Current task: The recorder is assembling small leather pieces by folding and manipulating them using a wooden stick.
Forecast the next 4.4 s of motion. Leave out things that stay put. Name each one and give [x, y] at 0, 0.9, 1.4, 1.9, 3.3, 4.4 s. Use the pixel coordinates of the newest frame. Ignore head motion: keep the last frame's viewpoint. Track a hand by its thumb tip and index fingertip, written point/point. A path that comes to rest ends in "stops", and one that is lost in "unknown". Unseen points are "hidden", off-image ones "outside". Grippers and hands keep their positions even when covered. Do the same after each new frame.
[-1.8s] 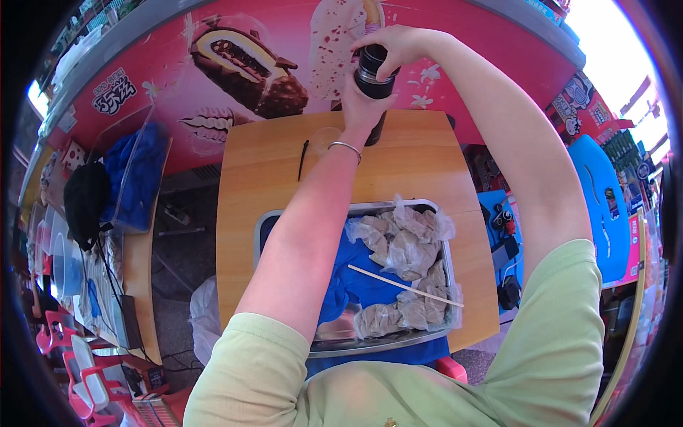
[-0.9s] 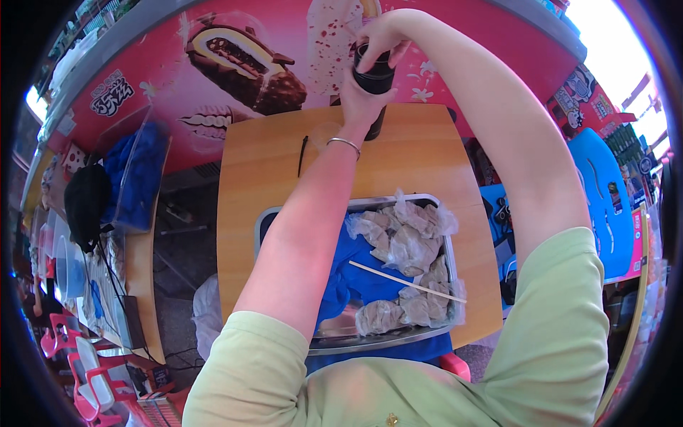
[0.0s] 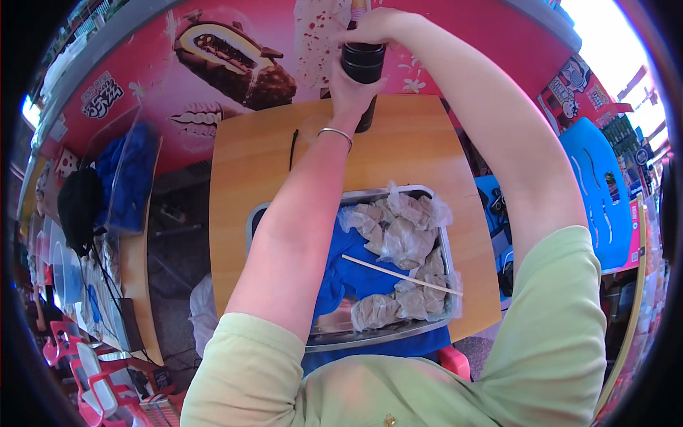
left hand: [393, 77]/[355, 50] [388, 84]/[350, 54] [321, 267]/[316, 244] [315, 254]/[318, 239] [349, 342]/[343, 336] [361, 340]/[352, 332]
right hand: [339, 42]/[369, 33] [350, 36]/[391, 39] [402, 307]/[393, 290] [399, 318]/[397, 314] [369, 342]/[372, 327] [365, 335]/[362, 332]

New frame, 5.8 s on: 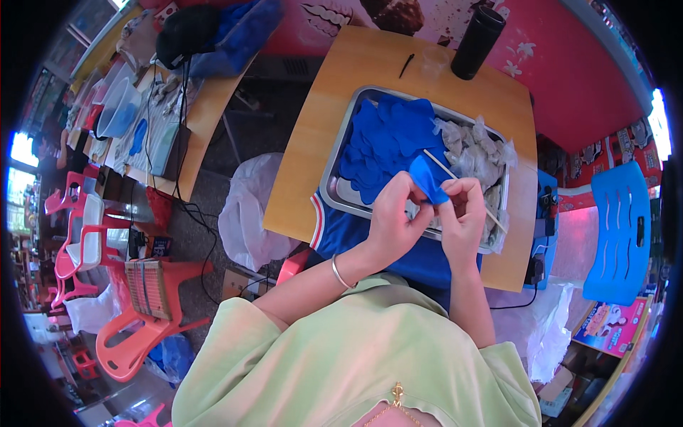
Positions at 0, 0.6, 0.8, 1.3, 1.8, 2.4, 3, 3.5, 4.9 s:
small blue leather piece: [429, 179] [443, 181] [431, 169] [441, 179] [431, 174] [435, 175] [444, 177] [436, 183] [438, 187]
left hand: [430, 198]/[425, 190] [440, 196]/[438, 194] [435, 188]/[432, 188] [433, 193]/[429, 189] [431, 171]/[417, 160] [434, 188]/[435, 190] [433, 187]/[434, 177] [434, 187]/[431, 187] [433, 201]/[431, 193]
right hand: [438, 193]/[447, 190] [452, 184]/[456, 175] [445, 181]/[445, 175] [444, 186]/[446, 181] [445, 180]/[444, 174] [449, 176]/[450, 169] [452, 186]/[448, 180] [451, 185]/[451, 171] [450, 190]/[456, 183]

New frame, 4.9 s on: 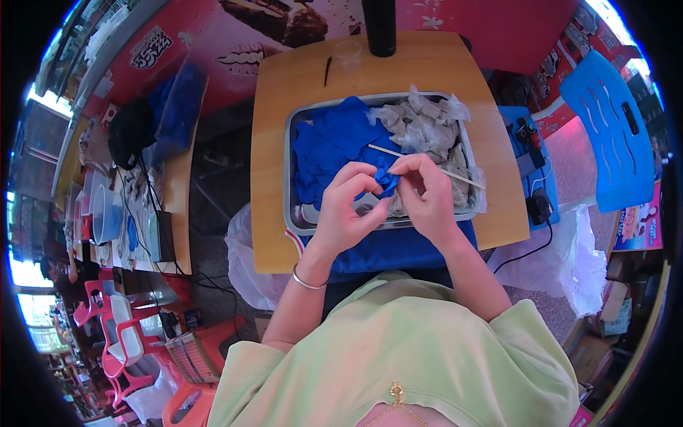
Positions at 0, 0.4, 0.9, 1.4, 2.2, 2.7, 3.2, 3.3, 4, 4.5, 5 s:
small blue leather piece: [385, 180] [378, 195] [375, 198] [380, 184] [385, 191] [381, 186] [386, 185] [387, 185] [386, 177] [364, 169] [346, 180]
left hand: [385, 196]/[379, 189] [372, 188]/[370, 186] [355, 197]/[377, 188] [381, 192]/[388, 181] [379, 196]/[387, 182] [371, 188]/[388, 173] [382, 199]/[387, 188] [382, 196]/[390, 192] [389, 206]/[388, 202] [357, 166]/[350, 156] [328, 162]/[336, 153]
right hand: [400, 178]/[401, 169] [394, 190]/[401, 178] [388, 184]/[392, 175] [393, 174]/[390, 168] [397, 164]/[396, 157] [402, 174]/[399, 159] [396, 161]/[402, 153] [395, 162]/[401, 155] [406, 154]/[412, 146] [427, 168]/[431, 151] [456, 165]/[447, 149]

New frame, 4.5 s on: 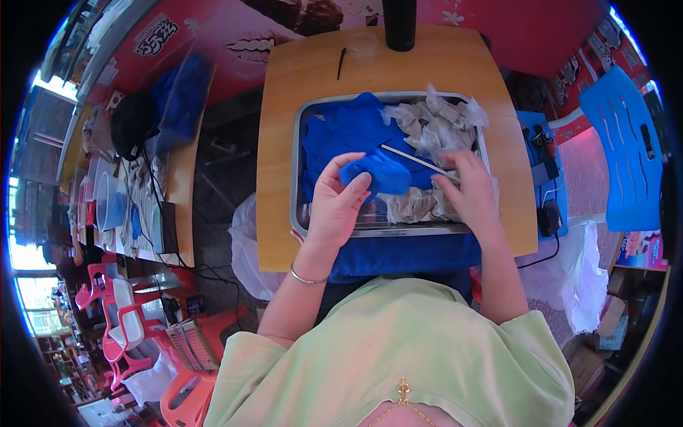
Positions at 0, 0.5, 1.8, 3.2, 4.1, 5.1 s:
small blue leather piece: [377, 174] [358, 186] [373, 213] [379, 209] [376, 208] [381, 215]
thin wooden stick: [438, 170] [429, 173] [427, 218] [407, 231] [421, 222] [427, 212]
left hand: [370, 171]/[363, 159] [340, 166]/[348, 156] [390, 172]/[403, 185] [359, 197]/[380, 182] [374, 157]/[401, 185] [379, 197]/[385, 183]
right hand: [442, 176]/[448, 159] [474, 178]/[467, 162] [456, 207]/[444, 197] [416, 234]/[404, 231] [441, 223]/[434, 212] [439, 223]/[433, 213]

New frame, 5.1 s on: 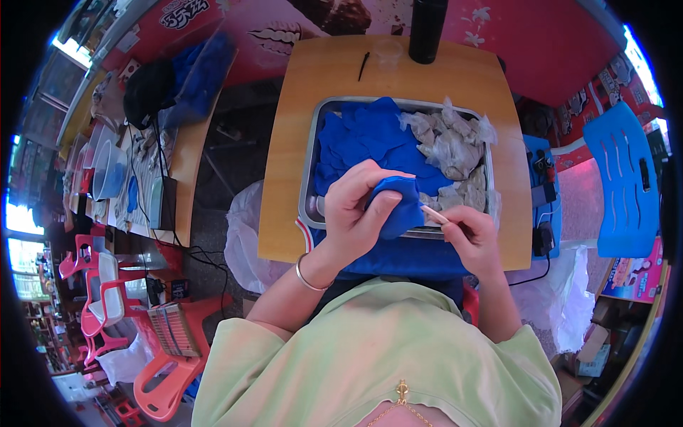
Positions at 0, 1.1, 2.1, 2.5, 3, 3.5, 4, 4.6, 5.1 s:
small blue leather piece: [399, 207] [395, 202] [383, 207] [384, 182] [390, 197] [390, 209] [383, 210] stops
thin wooden stick: [433, 215] [422, 232] [417, 229] [429, 206] [425, 212] [426, 221] [425, 217] [412, 226] [411, 221]
left hand: [400, 189]/[404, 178] [415, 198]/[424, 194] [385, 194]/[402, 185] [386, 184]/[386, 146] [385, 195]/[388, 177] [386, 216]/[387, 193] [392, 227]/[388, 193] [383, 208]/[390, 190] [366, 193]/[380, 176]
right hand: [444, 225]/[440, 216] [425, 235]/[413, 231] [424, 236]/[414, 223] [442, 222]/[434, 204] [442, 225]/[436, 206] [437, 227]/[431, 212] [440, 225]/[435, 209] [423, 236]/[413, 228] [425, 230]/[415, 219]

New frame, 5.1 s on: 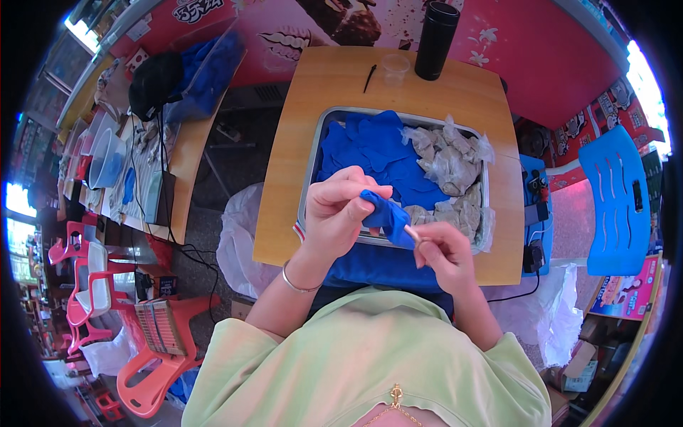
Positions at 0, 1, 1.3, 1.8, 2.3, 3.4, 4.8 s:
small blue leather piece: [387, 218] [388, 226] [394, 220] [396, 221] [399, 204] [398, 224] [394, 244]
thin wooden stick: [411, 233] [415, 245] [426, 242] [425, 240] [422, 236] stops
left hand: [373, 203]/[387, 188] [380, 197]/[384, 182] [380, 197]/[386, 175] [383, 203]/[389, 171] [381, 187]/[385, 170] [397, 206]/[409, 191] [404, 224]/[420, 205]

